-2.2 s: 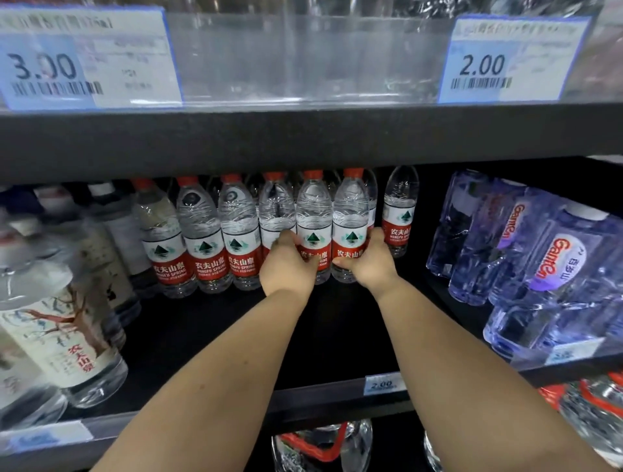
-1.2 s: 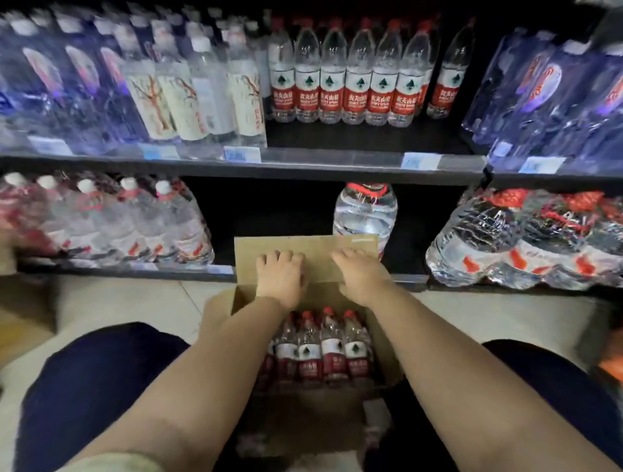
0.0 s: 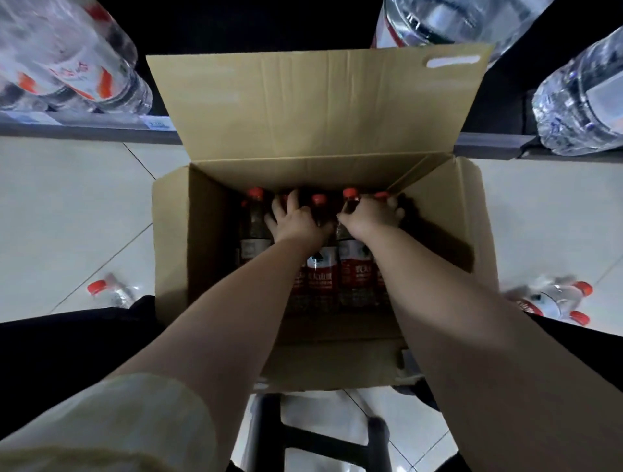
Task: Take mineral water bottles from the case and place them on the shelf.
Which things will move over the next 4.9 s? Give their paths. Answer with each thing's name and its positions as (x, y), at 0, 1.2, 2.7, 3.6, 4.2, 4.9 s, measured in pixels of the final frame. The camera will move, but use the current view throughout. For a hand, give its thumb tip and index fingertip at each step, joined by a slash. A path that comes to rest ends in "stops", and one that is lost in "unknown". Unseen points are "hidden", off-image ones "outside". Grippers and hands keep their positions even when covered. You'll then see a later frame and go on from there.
red-capped water bottle: (321, 253) (323, 260) (272, 250) (297, 291) hidden hidden
red-capped water bottle: (355, 249) (365, 275) (317, 265) hidden hidden hidden
left hand: (334, 221)/(310, 215) (340, 290)/(320, 247) (285, 267)/(285, 259) (342, 287)/(288, 258) unknown
right hand: (338, 212)/(360, 206) (344, 279)/(371, 243) (305, 284)/(319, 274) (411, 272)/(409, 258) unknown

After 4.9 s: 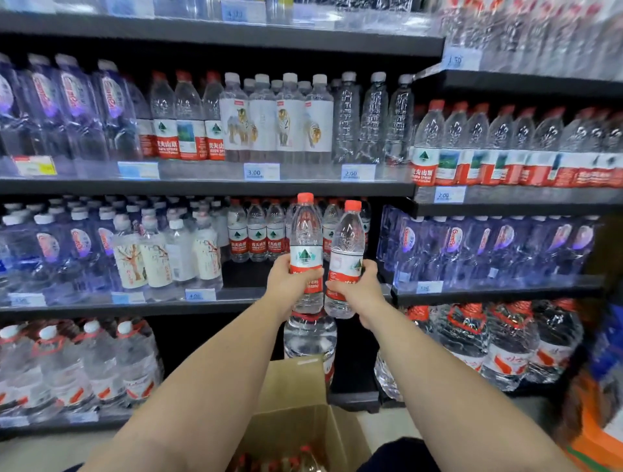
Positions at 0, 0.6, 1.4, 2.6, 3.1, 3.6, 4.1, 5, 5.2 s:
red-capped water bottle: (307, 255) (325, 242) (332, 239) (347, 241) (369, 236) stops
red-capped water bottle: (345, 260) (349, 243) (355, 232) (349, 232) stops
left hand: (324, 271)/(309, 258) (337, 259)/(322, 238) (340, 254)/(329, 236) (328, 265)/(328, 251) (319, 257)/(320, 252) (321, 259)/(324, 252) (293, 278)/(291, 259) outside outside
right hand: (327, 284)/(355, 263) (334, 258)/(352, 243) (341, 244)/(358, 235) (336, 248)/(349, 237) (356, 239)/(378, 236) (355, 249)/(360, 243) (322, 281)/(316, 270) outside/(287, 464) outside

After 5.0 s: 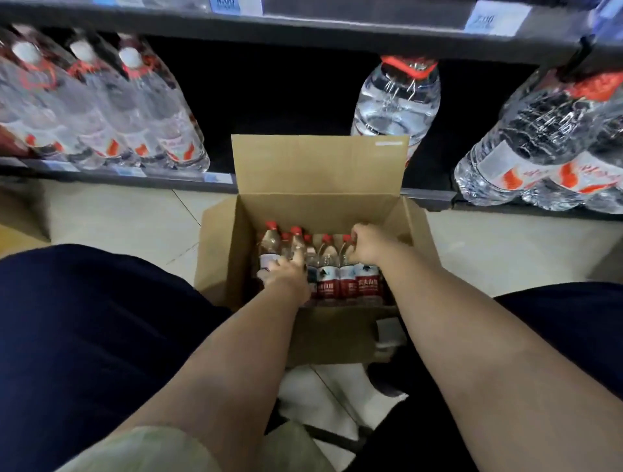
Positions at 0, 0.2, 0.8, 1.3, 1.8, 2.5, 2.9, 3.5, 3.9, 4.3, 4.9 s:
red-capped water bottle: (297, 255) (296, 258) (296, 261) (298, 260) (304, 263) (293, 196) outside outside outside outside outside
red-capped water bottle: (366, 268) (364, 263) (366, 266) (365, 266) (360, 263) (351, 190) outside outside outside outside outside
left hand: (302, 291)/(295, 247) (299, 289)/(288, 261) (309, 281)/(282, 267) (318, 284)/(284, 272) (324, 281)/(317, 278) (327, 230)/(284, 211) (326, 42)/(266, 11) outside outside outside outside
right hand: (347, 258)/(353, 244) (355, 266)/(363, 256) (346, 288)/(367, 280) (348, 286)/(372, 280) (343, 269)/(356, 275) (320, 234)/(353, 212) (333, 40)/(379, 13) outside outside outside outside

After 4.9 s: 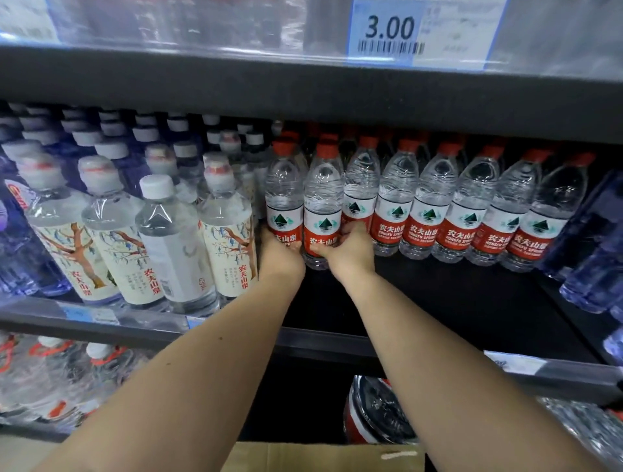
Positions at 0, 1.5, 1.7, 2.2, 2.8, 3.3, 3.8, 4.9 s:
left hand: (289, 236)/(275, 228) outside outside outside outside outside outside outside/(296, 471)
right hand: (312, 247)/(337, 231) outside outside outside outside outside outside outside

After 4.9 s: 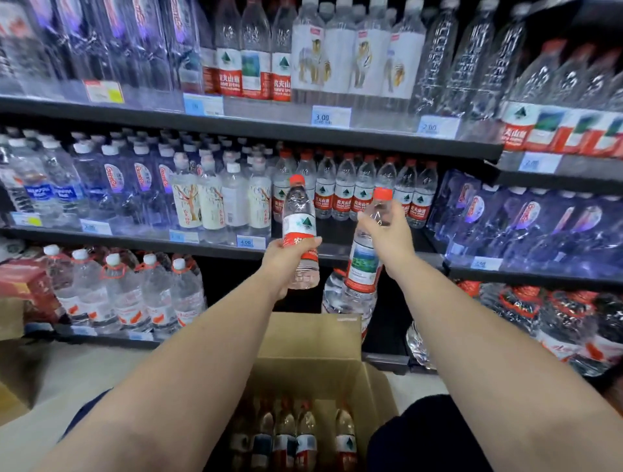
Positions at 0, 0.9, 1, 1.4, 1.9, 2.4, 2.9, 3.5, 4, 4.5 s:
red-capped water bottle: (300, 233) (320, 207) (319, 208) (319, 207) (324, 205) (326, 196) (324, 193) (323, 200) stops
red-capped water bottle: (368, 243) (347, 212) (347, 213) (347, 214) (350, 213) (349, 205) (345, 199) stops
left hand: (320, 237)/(297, 240) (329, 224)/(318, 206) (328, 226)/(318, 208) (322, 226)/(311, 208) (326, 222)/(315, 208) (328, 211)/(316, 207) (323, 210)/(318, 206) (307, 270)/(311, 261) (290, 387)/(288, 371) (279, 452)/(271, 438)
right hand: (358, 212)/(373, 205) (337, 198)/(355, 182) (341, 214)/(353, 190) (331, 228)/(349, 211) (334, 225)/(352, 209) (338, 221)/(354, 208) (342, 213)/(355, 206) (328, 291)/(328, 279) (311, 400)/(310, 386) (305, 445)/(311, 442)

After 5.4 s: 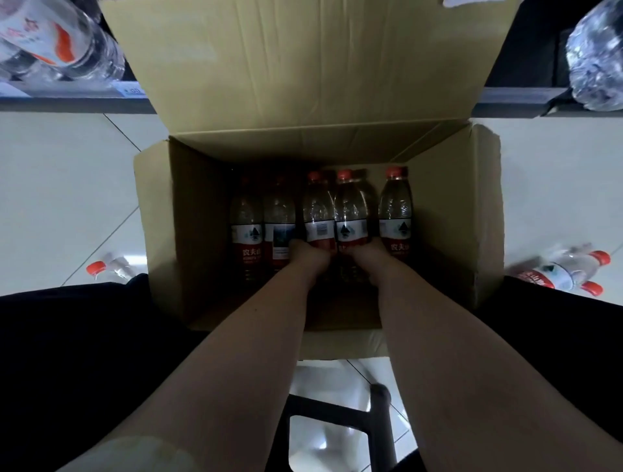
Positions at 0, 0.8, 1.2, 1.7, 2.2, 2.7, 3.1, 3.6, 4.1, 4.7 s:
red-capped water bottle: (319, 226) (314, 228) (296, 239) (233, 327) hidden hidden hidden hidden hidden hidden
red-capped water bottle: (351, 224) (354, 225) (361, 241) (475, 313) hidden hidden hidden hidden hidden hidden
left hand: (335, 248)/(307, 245) (332, 242)/(314, 245) (312, 234)/(284, 236) (313, 340)/(248, 258) unknown
right hand: (334, 241)/(348, 233) (338, 223)/(349, 235) (346, 225)/(343, 233) (410, 298)/(389, 270) unknown

